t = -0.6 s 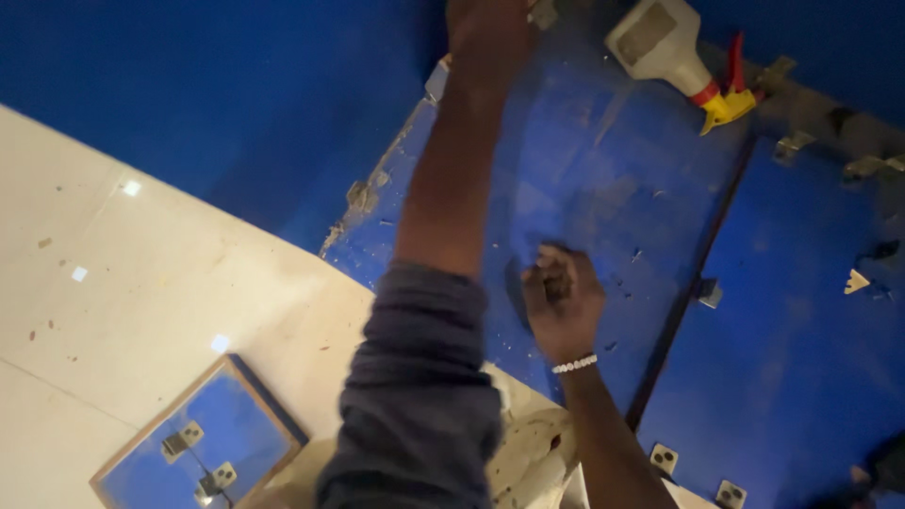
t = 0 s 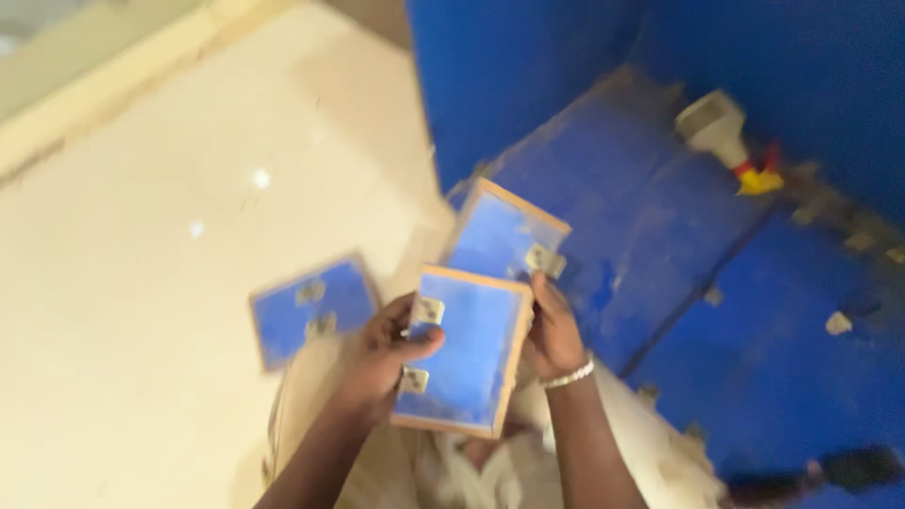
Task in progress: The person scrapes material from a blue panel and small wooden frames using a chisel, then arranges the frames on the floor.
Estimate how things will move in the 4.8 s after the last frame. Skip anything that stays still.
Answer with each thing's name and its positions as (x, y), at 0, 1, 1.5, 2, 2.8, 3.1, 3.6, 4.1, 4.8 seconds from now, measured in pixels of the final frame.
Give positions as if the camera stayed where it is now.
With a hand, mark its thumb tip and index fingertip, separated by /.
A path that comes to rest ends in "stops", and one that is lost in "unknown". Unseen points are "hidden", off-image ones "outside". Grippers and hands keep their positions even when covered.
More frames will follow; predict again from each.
blue wood-edged box frame with hinges: (461, 351) outside (189, 303) (152, 358) stops
dusty blue wood-edged frame with hinges: (506, 243) (461, 368) (465, 378) (472, 394) (356, 303) (305, 309) (282, 324) (282, 324) (220, 394)
blue wood-edged frame with hinges: (287, 324) (287, 324) (287, 324) (287, 324) (258, 379) (260, 407) (273, 422) (212, 439) (186, 489)
blue wood-edged frame with hinges: (345, 297) (345, 297) (345, 297) (345, 297) (345, 297) (345, 297) (345, 297) (338, 382) outside
left hand: (449, 332)/(447, 289) (168, 356)/(162, 330) (256, 239)/(246, 223) (259, 274)/(229, 257) (196, 394)/(167, 381) (203, 424)/(173, 408) (218, 440)/(191, 420) (183, 390)/(142, 375) (125, 483)/(138, 451)
right hand: (545, 269)/(521, 265) (479, 374)/(524, 337) (491, 386)/(512, 362) (496, 394)/(508, 385) (369, 322)/(413, 277) (314, 327)/(352, 272) (347, 365)/(362, 308) (339, 434)/(333, 361) (286, 410)/(216, 401)

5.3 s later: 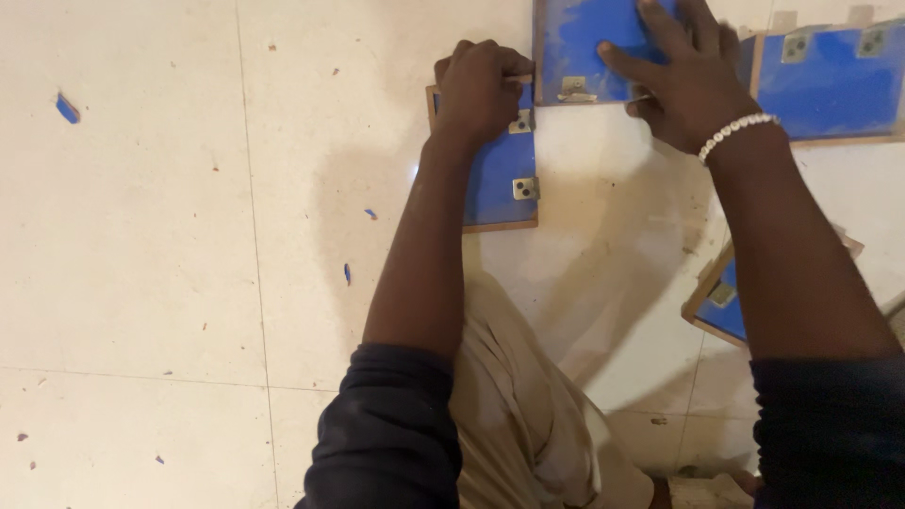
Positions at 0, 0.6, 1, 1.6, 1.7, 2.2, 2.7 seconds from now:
blue wood-edged box frame with hinges: (829, 85) (829, 85) (829, 85) (829, 85) outside outside outside
dusty blue wood-edged frame with hinges: (608, 45) (614, 48) (646, 55) (690, 80) stops
blue wood-edged frame with hinges: (485, 154) (488, 159) (506, 169) (535, 193) stops
left hand: (513, 87)/(527, 70) (521, 94)/(535, 79) (542, 99)/(558, 86) (598, 107)/(598, 76) (604, 108)/(605, 80) (620, 103)/(618, 78) (580, 97)/(590, 75)
right hand: (637, 115)/(607, 56) (634, 103)/(617, 60) (658, 120)/(652, 59) (785, 236)/(882, 116) (787, 239)/(866, 97) (775, 201)/outside (850, 168)/outside

